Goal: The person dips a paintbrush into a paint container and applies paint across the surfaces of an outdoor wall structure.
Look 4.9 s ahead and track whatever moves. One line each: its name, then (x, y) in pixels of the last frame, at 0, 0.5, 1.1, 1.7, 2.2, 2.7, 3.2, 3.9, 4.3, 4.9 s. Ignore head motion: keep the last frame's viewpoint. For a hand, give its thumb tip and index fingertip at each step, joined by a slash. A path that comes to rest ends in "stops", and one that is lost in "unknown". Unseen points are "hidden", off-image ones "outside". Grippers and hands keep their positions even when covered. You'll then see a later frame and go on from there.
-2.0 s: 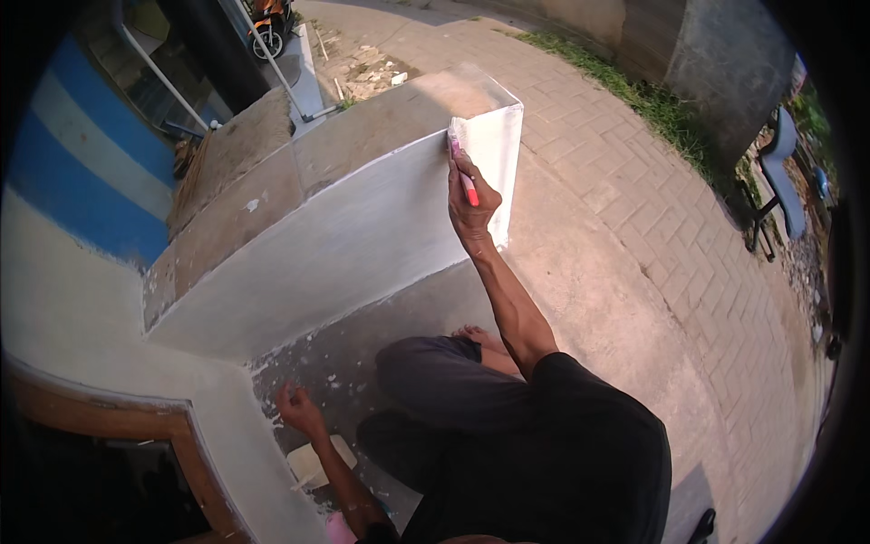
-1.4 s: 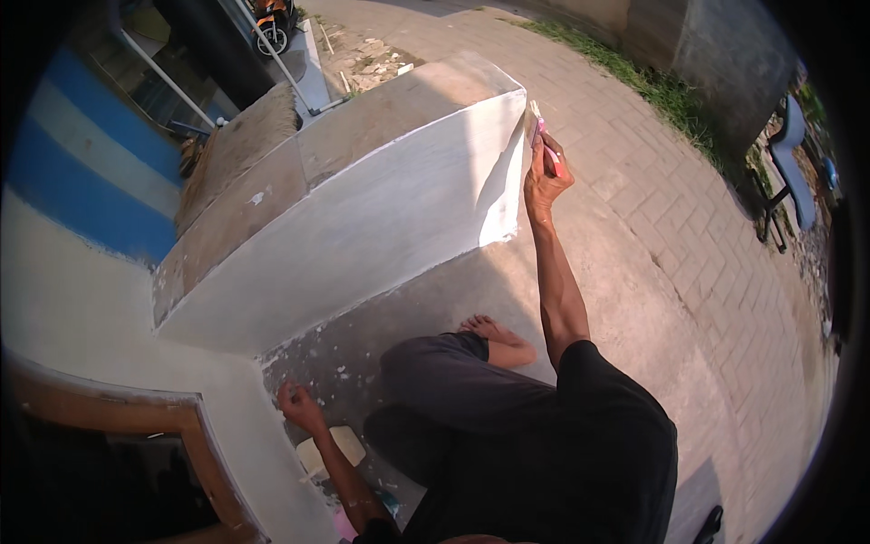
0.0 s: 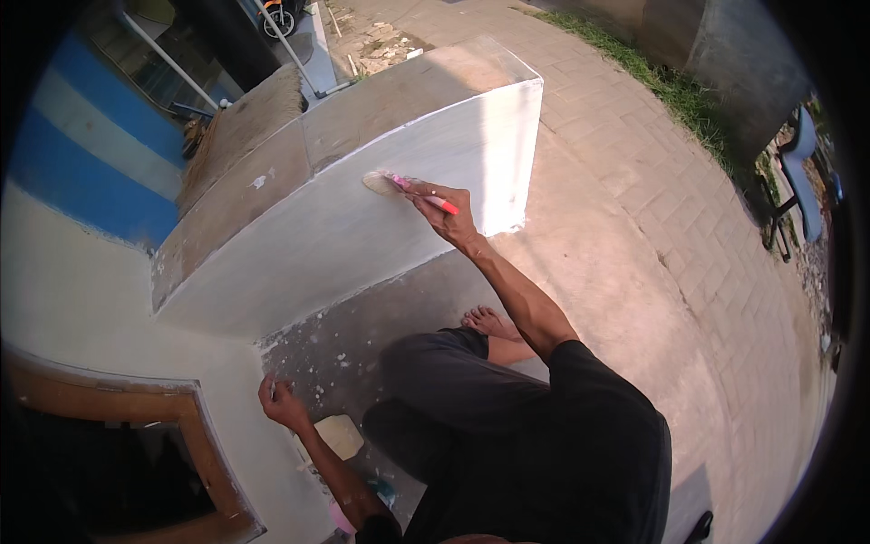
pink paintbrush with red-tipped handle: (406, 190) (390, 217) (565, 128) (490, 134) (476, 209) (342, 341) (312, 422) (320, 443) (335, 443) hidden
left hand: (278, 382)/(271, 372) (278, 385)/(272, 375) (283, 389)/(276, 380) (281, 344)/(273, 333) (287, 382)/(279, 373) (213, 335)/(202, 331) (247, 287)/(237, 275) (174, 366)/(165, 354) (198, 340)/(196, 334) (182, 360)/(174, 349)
right hand: (416, 197)/(410, 185) (389, 225)/(385, 217) (556, 131)/(560, 123) (492, 135)/(489, 126) (481, 210)/(481, 201) (333, 337)/(335, 338) (308, 427)/(314, 420) (328, 450)/(328, 443) (337, 450)/(338, 441) (333, 448)/(335, 447)

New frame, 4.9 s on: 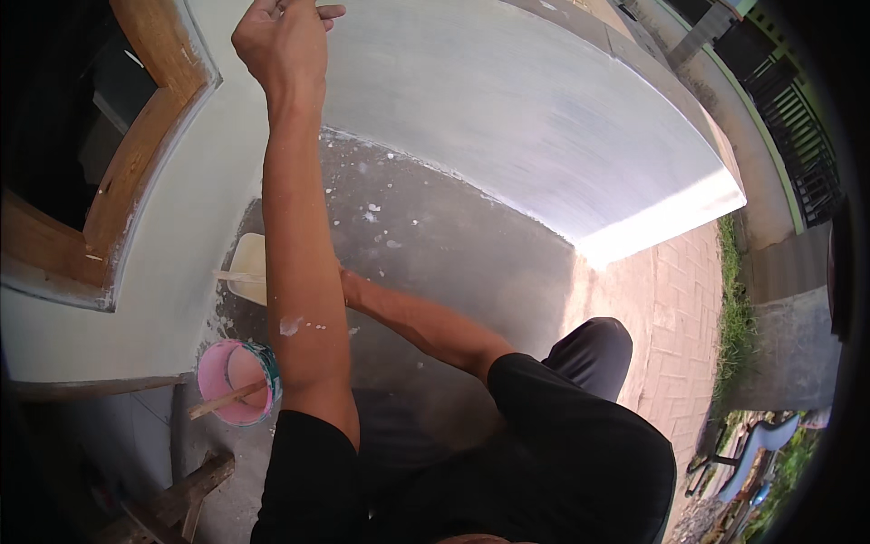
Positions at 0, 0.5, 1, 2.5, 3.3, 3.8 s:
pink paintbrush with red-tipped handle: hidden hidden (350, 204) (489, 120) (520, 108) (688, 220)
left hand: outside outside outside (408, 250)/(423, 237) (433, 262)/(448, 251) (439, 275)/(449, 268)
right hand: (287, 287)/(286, 288) (275, 264)/(276, 256) (350, 206)/(359, 209) (494, 129)/(501, 118) (516, 119)/(521, 111) (688, 211)/(693, 210)

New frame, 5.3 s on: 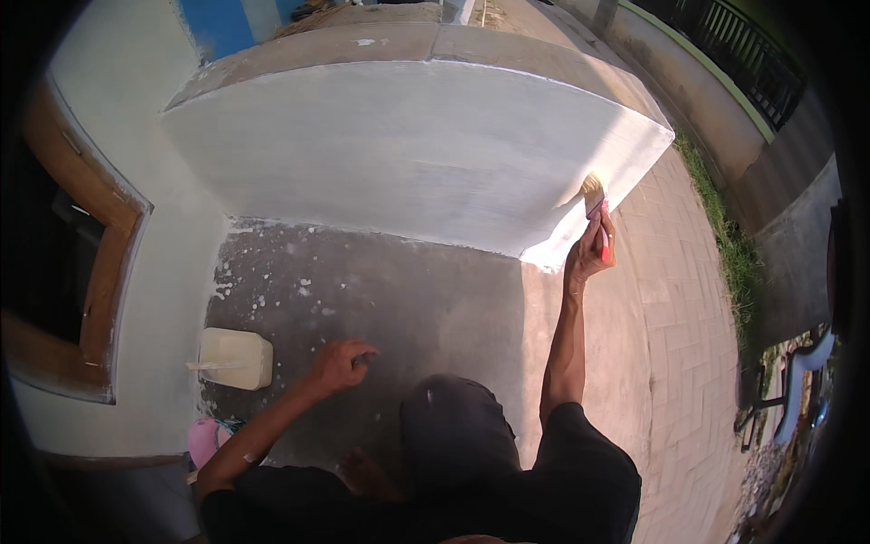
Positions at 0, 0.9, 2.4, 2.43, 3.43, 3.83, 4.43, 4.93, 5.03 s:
pink paintbrush with red-tipped handle: (600, 216) (607, 245) (572, 172) (604, 185) (616, 248) (398, 216) (536, 234) (239, 345) (242, 345)
left hand: (363, 364)/(376, 351) (353, 373)/(365, 359) (367, 364)/(378, 351) (369, 365)/(380, 353) (358, 381)/(370, 369) (359, 382)/(373, 371) (377, 384)/(380, 387) stops
right hand: (599, 217)/(605, 208) (603, 247)/(607, 241) (574, 179)/(573, 170) (600, 191)/(601, 182) (595, 239)/(597, 233) (412, 221)/(410, 212) (540, 234)/(542, 231) (236, 351)/(240, 343) (240, 351)/(244, 343)

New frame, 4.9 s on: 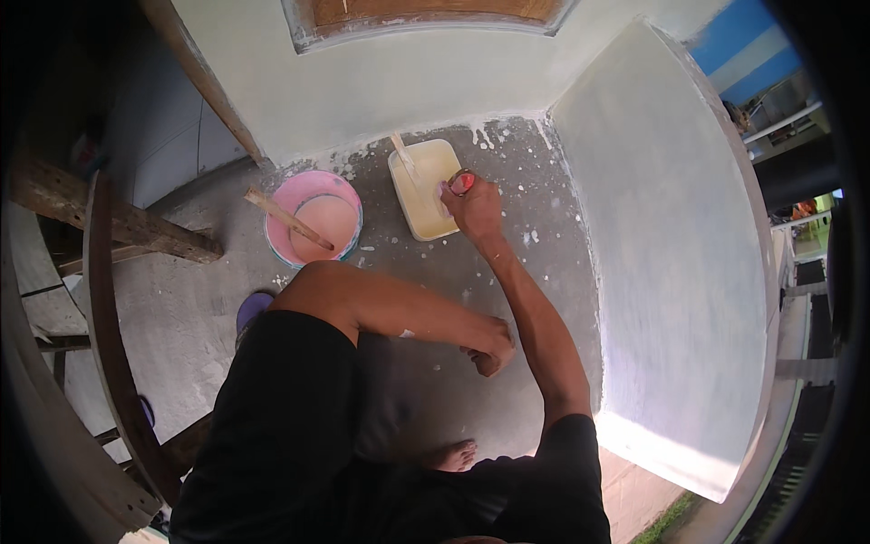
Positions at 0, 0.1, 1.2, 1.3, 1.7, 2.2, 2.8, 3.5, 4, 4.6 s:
pink paintbrush with red-tipped handle: (453, 189) (445, 187) (447, 180) (469, 167) (630, 252) (641, 424) (630, 298) (616, 324) (606, 463) (612, 257)
left hand: (481, 356)/(471, 356) (479, 357)/(469, 357) (438, 361)/(433, 360) (443, 363)/(438, 357) (424, 337)/(420, 325) (414, 324)/(407, 314) (425, 327)/(418, 317) (425, 325)/(417, 312) (423, 329)/(414, 318) (422, 337)/(414, 327)
right hand: (444, 188)/(454, 188) (437, 187)/(448, 187) (439, 175)/(446, 180) (471, 178)/(479, 179) (626, 257)/(623, 253) (635, 426)/(644, 427) (620, 303)/(631, 301) (607, 328)/(619, 328) (606, 450)/(610, 448) (603, 259)/(611, 254)

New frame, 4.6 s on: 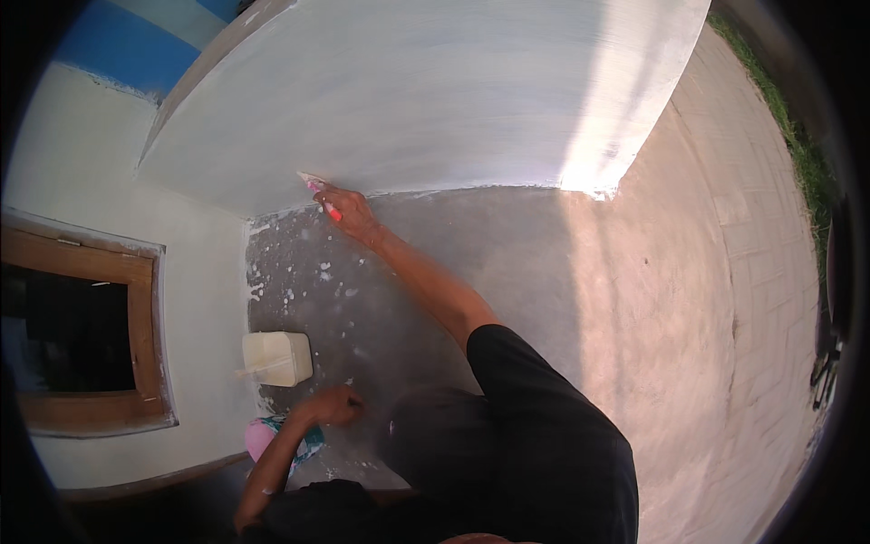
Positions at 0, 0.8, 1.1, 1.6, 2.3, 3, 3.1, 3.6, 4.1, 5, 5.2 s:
pink paintbrush with red-tipped handle: (321, 194) (333, 216) (365, 198) (520, 191) (619, 198) (286, 263) (255, 288) (265, 344) (255, 336) (255, 301) (342, 211)
left hand: (357, 413)/(359, 410) (360, 414)/(366, 406) (363, 417)/(370, 411) (359, 416)/(365, 409) (364, 412)/(371, 407) (427, 362)/(425, 366) (424, 361)/(425, 363) (403, 373)/(410, 377) (395, 384)/(401, 391) (395, 401)/(391, 398) (379, 387)/(378, 383)
right hand: (324, 204)/(316, 197) (336, 226)/(329, 219) (371, 209)/(363, 200) (515, 191)/(517, 184) (595, 197)/(597, 191) (278, 263)/(283, 262) (248, 285)/(255, 282) (259, 346)/(263, 339) (256, 344)/(254, 334) (251, 298)/(256, 292) (336, 202)/(337, 200)

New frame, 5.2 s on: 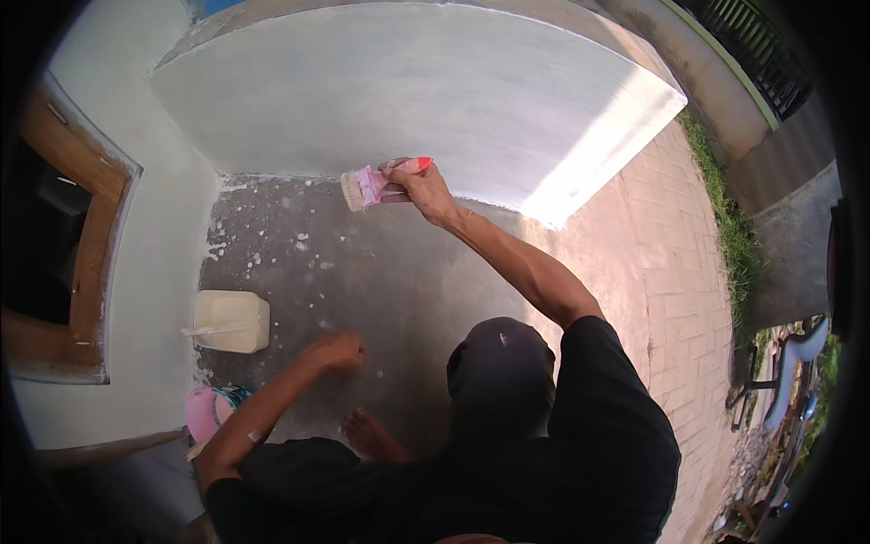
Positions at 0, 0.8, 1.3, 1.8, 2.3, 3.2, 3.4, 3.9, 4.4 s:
pink paintbrush with red-tipped handle: (383, 181) (461, 210) (449, 220) (424, 200) (547, 222) (493, 206) (589, 234) (530, 233) (560, 233)
left hand: (359, 359)/(355, 357) (434, 210)/(443, 221) (427, 219)/(428, 224) (386, 269)/(380, 265) (331, 320)/(333, 314) (330, 330)/(342, 324) (333, 332)/(349, 327) stops
right hand: (383, 171)/(380, 171) (477, 211)/(474, 206) (497, 209)/(470, 211) (428, 206)/(431, 207) (547, 223)/(547, 231) (500, 211)/(499, 216) (581, 237)/(581, 240) (537, 226)/(530, 228) (556, 228)/(553, 225)

